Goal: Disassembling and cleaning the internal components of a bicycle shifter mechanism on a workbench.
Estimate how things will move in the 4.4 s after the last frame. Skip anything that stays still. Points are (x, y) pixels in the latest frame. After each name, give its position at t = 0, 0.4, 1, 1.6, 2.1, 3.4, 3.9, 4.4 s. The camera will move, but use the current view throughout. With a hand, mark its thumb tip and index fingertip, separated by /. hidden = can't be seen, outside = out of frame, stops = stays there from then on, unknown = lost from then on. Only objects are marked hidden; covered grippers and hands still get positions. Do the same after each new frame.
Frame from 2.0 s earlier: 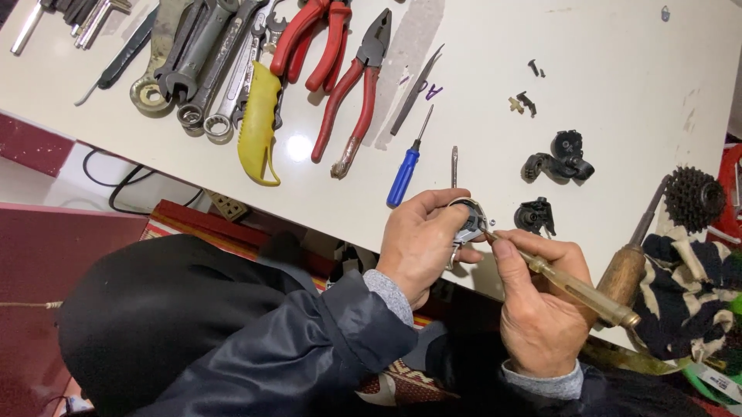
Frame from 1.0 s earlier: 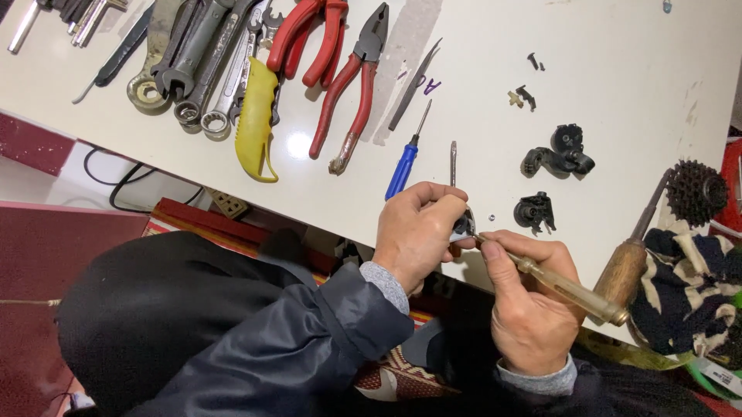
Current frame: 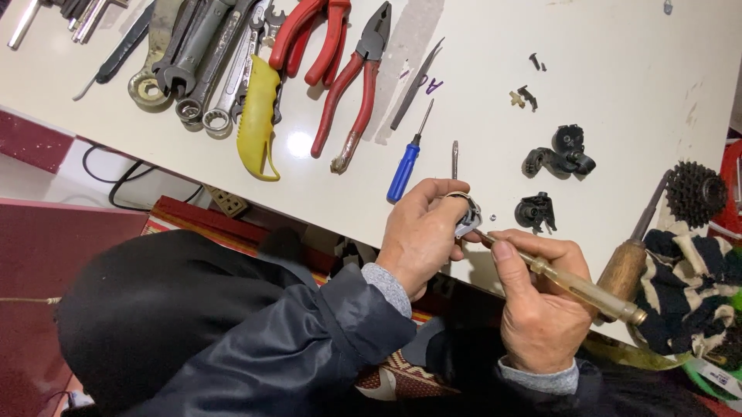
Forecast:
silver and black shifter housing: (465, 217) (462, 225) (472, 226) (470, 229) (471, 229) (478, 229) (473, 225) (472, 225)
translucent yellowish-handled screwdriver: (563, 279) (565, 279) (538, 293) (540, 294) (541, 299) (559, 277) (550, 271) (547, 269)
left hand: (458, 206)/(467, 192) (450, 212)/(468, 190) (456, 215)/(472, 193) (455, 213)/(470, 195) (460, 213)/(474, 194) (476, 230)/(478, 208) (468, 230)/(472, 206) (468, 232)/(472, 208)
right hand: (499, 251)/(514, 241) (503, 250)/(518, 239) (484, 257)/(496, 242) (484, 254)/(496, 245) (484, 253)/(495, 251) (497, 242)/(517, 223) (492, 240)/(506, 225) (486, 239)/(499, 224)

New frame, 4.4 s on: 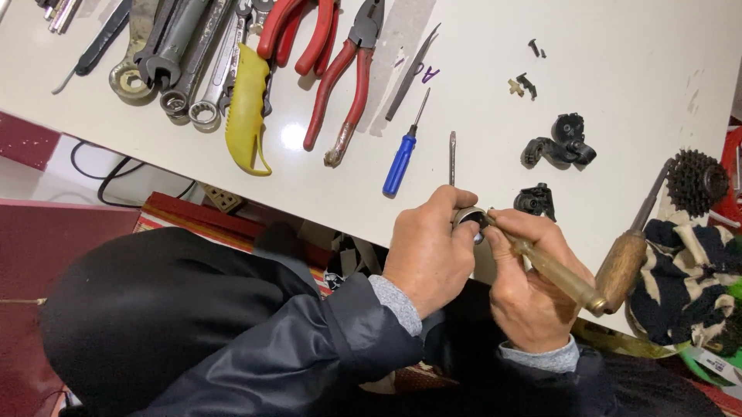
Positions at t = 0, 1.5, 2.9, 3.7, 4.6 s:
translucent yellowish-handled screwdriver: (547, 265) (565, 265) (574, 252) (580, 251) (572, 258)
left hand: (466, 228)/(470, 204) (472, 234)/(478, 208) (473, 232)/(482, 207) (473, 235)/(485, 208) (474, 209)/(483, 204)
right hand: (485, 235)/(499, 220) (499, 237)/(520, 227) (505, 230)/(520, 218) (510, 231)/(525, 219) (506, 232)/(528, 223)

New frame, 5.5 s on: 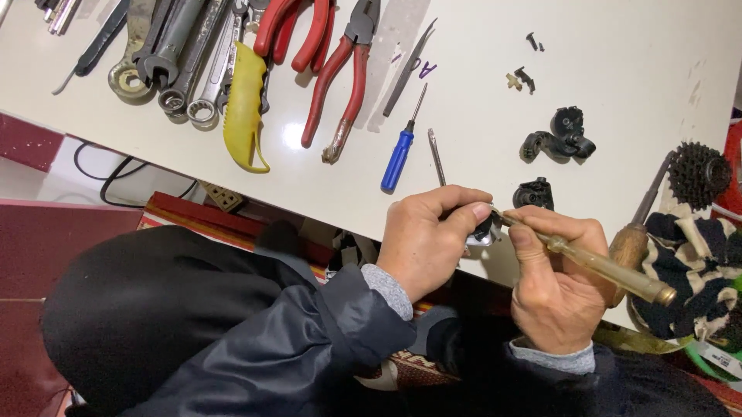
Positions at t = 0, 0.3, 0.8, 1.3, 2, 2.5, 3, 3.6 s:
translucent yellowish-handled screwdriver: (583, 256) (588, 255) (595, 251) (596, 229) (593, 225) (593, 235) (593, 235) (606, 253)
left hand: (477, 213)/(487, 204) (478, 210)/(489, 205) (476, 209)/(488, 205) (476, 220)/(488, 210) (474, 221)/(484, 215) (475, 220)/(485, 215) (477, 216)/(484, 212) (471, 229)/(485, 194)
right hand: (513, 229)/(534, 222) (520, 230)/(540, 222) (526, 229)/(546, 224) (529, 227)/(540, 221) (531, 226)/(539, 221) (522, 228)/(532, 223) (524, 229)/(535, 219) (533, 228)/(555, 221)

